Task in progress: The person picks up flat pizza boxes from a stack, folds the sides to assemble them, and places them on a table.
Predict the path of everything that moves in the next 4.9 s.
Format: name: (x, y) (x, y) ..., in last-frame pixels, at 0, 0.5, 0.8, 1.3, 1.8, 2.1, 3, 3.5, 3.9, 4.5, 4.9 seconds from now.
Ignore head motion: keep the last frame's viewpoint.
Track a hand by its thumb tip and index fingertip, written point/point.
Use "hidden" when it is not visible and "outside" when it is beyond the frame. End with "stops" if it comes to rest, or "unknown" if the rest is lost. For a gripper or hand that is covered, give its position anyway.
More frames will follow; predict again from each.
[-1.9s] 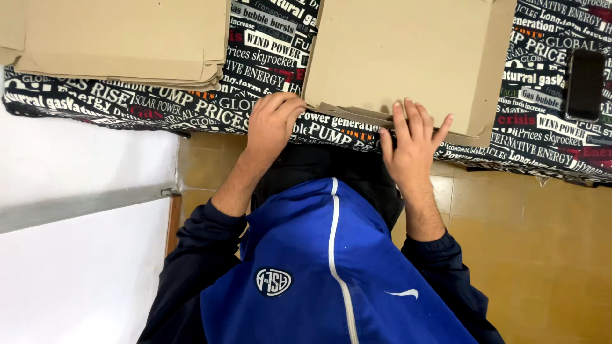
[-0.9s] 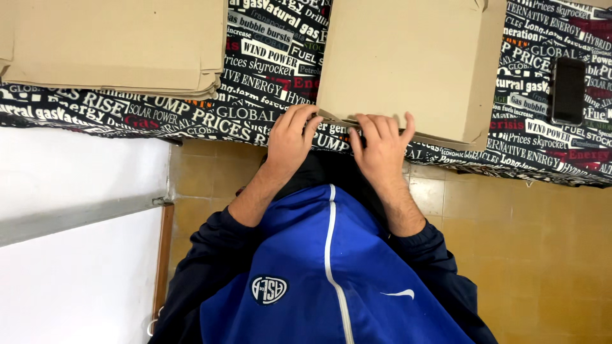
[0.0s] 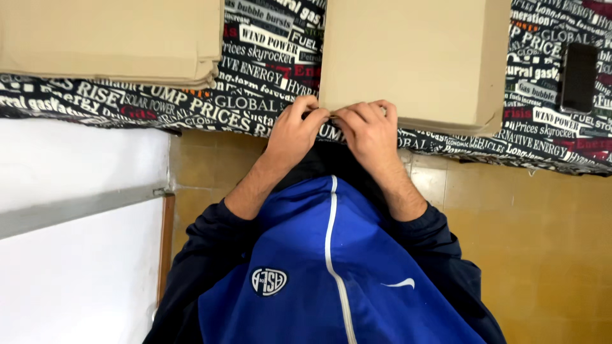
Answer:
brown cardboard pizza box: (413, 57) (418, 63) (418, 58) (385, 62) (412, 44) (410, 52) (414, 51) (414, 58) (419, 66) (421, 55) (362, 66)
left hand: (325, 114)/(326, 113) (335, 123)/(337, 119) (331, 125)/(335, 115) (294, 72)/(297, 67) (381, 138)/(390, 117) (324, 122)/(327, 107) (341, 99)/(344, 100) (307, 110)/(320, 102) (335, 112)/(338, 105) (330, 110)/(333, 99) (286, 94)/(290, 76)
right hand: (339, 117)/(337, 111) (344, 124)/(342, 121) (343, 131)/(342, 117) (362, 164)/(356, 168) (404, 134)/(404, 118) (389, 129)/(403, 106) (385, 130)/(401, 105) (390, 130)/(402, 124) (374, 121)/(377, 119) (346, 116)/(347, 100) (336, 163)/(330, 152)

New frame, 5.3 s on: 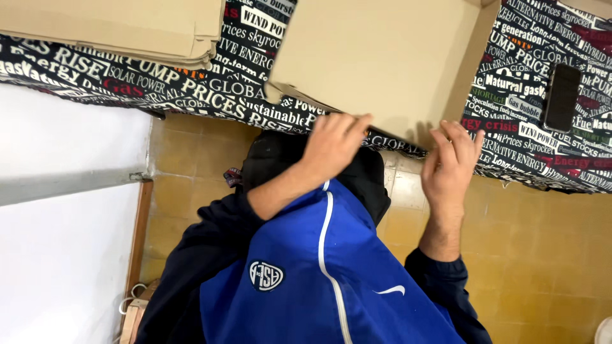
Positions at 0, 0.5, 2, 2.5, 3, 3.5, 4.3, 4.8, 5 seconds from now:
brown cardboard pizza box: (382, 57) (398, 53) (402, 64) (404, 68) (407, 66) (408, 70) (415, 48) (478, 40) (480, 54)
left hand: (365, 133)/(373, 117) (304, 96)/(307, 84) (312, 89)/(313, 87) (298, 90)/(321, 80) (319, 99)/(318, 93) (320, 101)/(318, 91) (333, 110)/(321, 86) (358, 143)/(336, 97) (358, 143)/(341, 103)
right hand: (441, 143)/(432, 131) (385, 137)/(402, 114) (373, 138)/(381, 125) (375, 135)/(383, 123) (381, 129)/(386, 119) (387, 121)/(387, 116) (351, 87)/(345, 76) outside (610, 124)/outside

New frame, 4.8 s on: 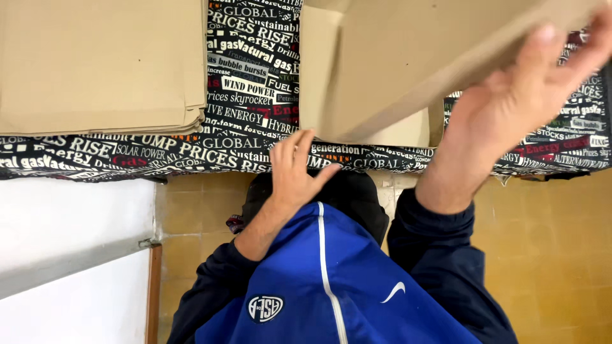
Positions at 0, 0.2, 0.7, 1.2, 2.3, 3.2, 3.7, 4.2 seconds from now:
brown cardboard pizza box: (406, 67) (416, 76) (383, 85) (386, 82) (408, 79) (378, 77) (376, 72) (457, 20)
left hand: (338, 167)/(311, 132) (339, 167)/(317, 136) (313, 134)/(306, 112) (315, 134)/(308, 117) (303, 88)/(289, 63) (325, 131)/(322, 120) (333, 143)/(327, 124) (307, 130)/(305, 114)
right hand: (550, 29)/(607, 10) (524, 109)/(585, 94) (459, 151)/(477, 146) (450, 143)/(466, 132) (529, 62)/(549, 43) (447, 123)/(453, 108) (414, 142)/(440, 122) (471, 67)/(486, 61)

